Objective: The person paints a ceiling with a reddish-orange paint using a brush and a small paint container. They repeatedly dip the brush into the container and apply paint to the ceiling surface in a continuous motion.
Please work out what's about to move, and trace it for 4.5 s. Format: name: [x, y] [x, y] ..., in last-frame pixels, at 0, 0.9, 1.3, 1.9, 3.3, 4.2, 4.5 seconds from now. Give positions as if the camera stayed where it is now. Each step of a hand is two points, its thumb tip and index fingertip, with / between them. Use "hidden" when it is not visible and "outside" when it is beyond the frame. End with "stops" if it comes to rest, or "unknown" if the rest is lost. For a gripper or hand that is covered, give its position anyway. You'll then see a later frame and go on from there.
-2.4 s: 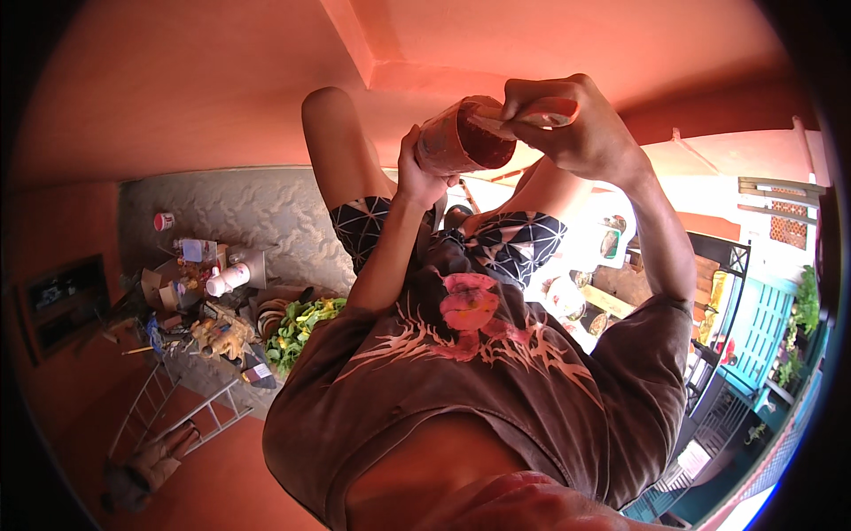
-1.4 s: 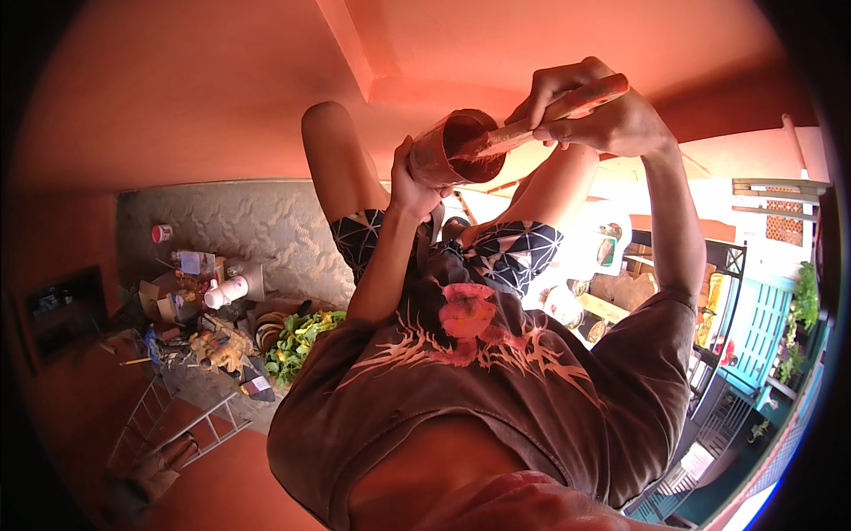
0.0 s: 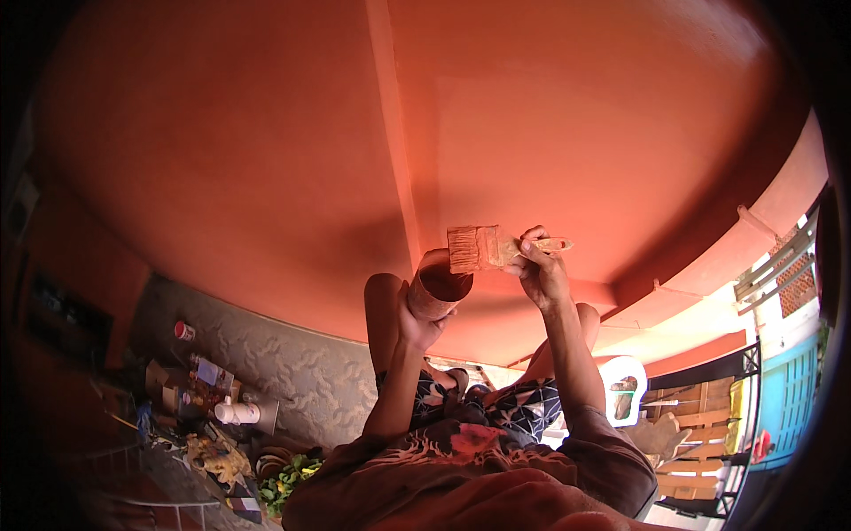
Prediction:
small paint container: [437, 285] [419, 282] [426, 282] [406, 287] [424, 283] [442, 279] [448, 278]
paintbrush with orange-tipped handle: [503, 248] [576, 113] [659, 150] [586, 103] [721, 191] [736, 204] [680, 155]
left hand: [403, 281]/[438, 279] [388, 276]/[419, 271] [396, 274]/[426, 271] [378, 283]/[408, 278] [402, 277]/[433, 278] [422, 274]/[457, 277] [425, 272]/[461, 279]
right hand: [527, 239]/[529, 239] [577, 124]/[580, 125] [651, 149]/[651, 151] [582, 110]/[587, 112] [719, 185]/[719, 187] [728, 189]/[730, 192] [682, 157]/[686, 160]

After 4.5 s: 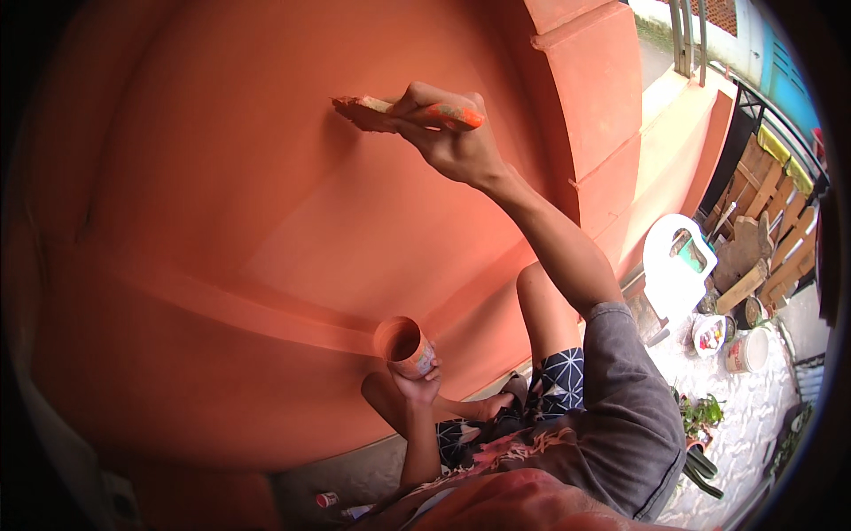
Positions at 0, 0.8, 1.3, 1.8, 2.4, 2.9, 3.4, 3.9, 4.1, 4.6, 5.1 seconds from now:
small paint container: [406, 346] [405, 351] [400, 361] [398, 364] [393, 364] [393, 368] [388, 370] [394, 370] [390, 371] stops
paintbrush with orange-tipped handle: [399, 115] [465, 40] [297, 176] [466, 29] [366, 86] [464, 49] [259, 279] [462, 106] [341, 204] [334, 199] [289, 246]
left hand: [386, 357]/[416, 338] [386, 360]/[415, 340] [382, 372]/[409, 350] [380, 375]/[405, 354] [373, 372]/[396, 353] [373, 380]/[402, 356] [374, 383]/[396, 358] [373, 381]/[396, 358] [368, 380]/[389, 358] [374, 385]/[390, 362] [368, 383]/[383, 363]
right hand: [403, 113]/[408, 111] [462, 41]/[465, 40] [306, 188]/[294, 187] [457, 30]/[457, 35] [360, 88]/[366, 87] [462, 52]/[460, 56] [274, 275]/[269, 279] [455, 109]/[456, 111] [339, 206]/[334, 207] [336, 206]/[339, 203] [297, 250]/[297, 247]

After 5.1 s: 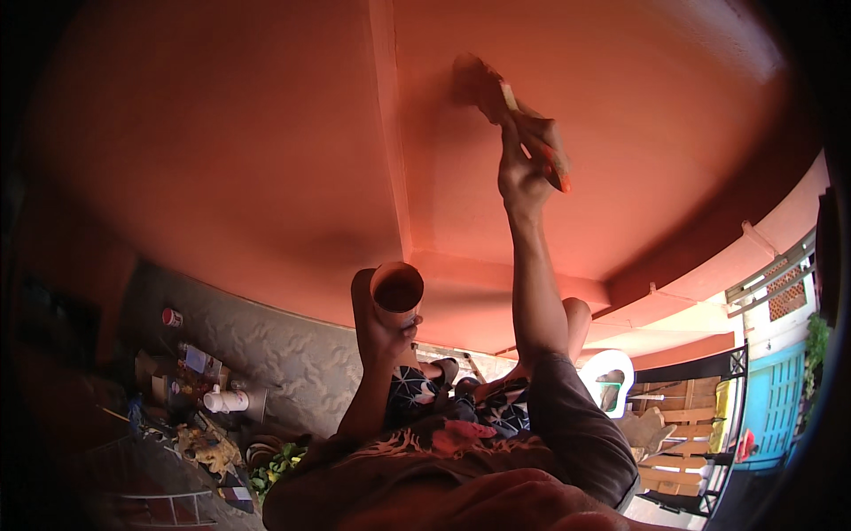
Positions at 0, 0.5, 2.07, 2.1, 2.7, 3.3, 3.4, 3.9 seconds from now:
small paint container: [396, 295] [393, 295] [399, 284] [400, 283] [424, 274] [421, 280] [423, 281] [407, 281]
paintbrush with orange-tipped handle: [511, 112] [530, 112] [717, 246] [720, 242] [723, 233] [719, 214] [730, 231] [704, 203]
left hand: [368, 285]/[398, 278] [366, 287]/[398, 283] [386, 281]/[419, 281] [386, 281]/[419, 280] [410, 278]/[441, 276] [408, 280]/[443, 281] [406, 282]/[441, 283] [392, 286]/[426, 283]
right hand: [512, 123]/[519, 123] [520, 120]/[526, 122] [711, 227]/[713, 230] [713, 228]/[715, 231] [717, 216]/[717, 221] [716, 206]/[714, 211] [726, 218]/[724, 222] [701, 198]/[703, 202]

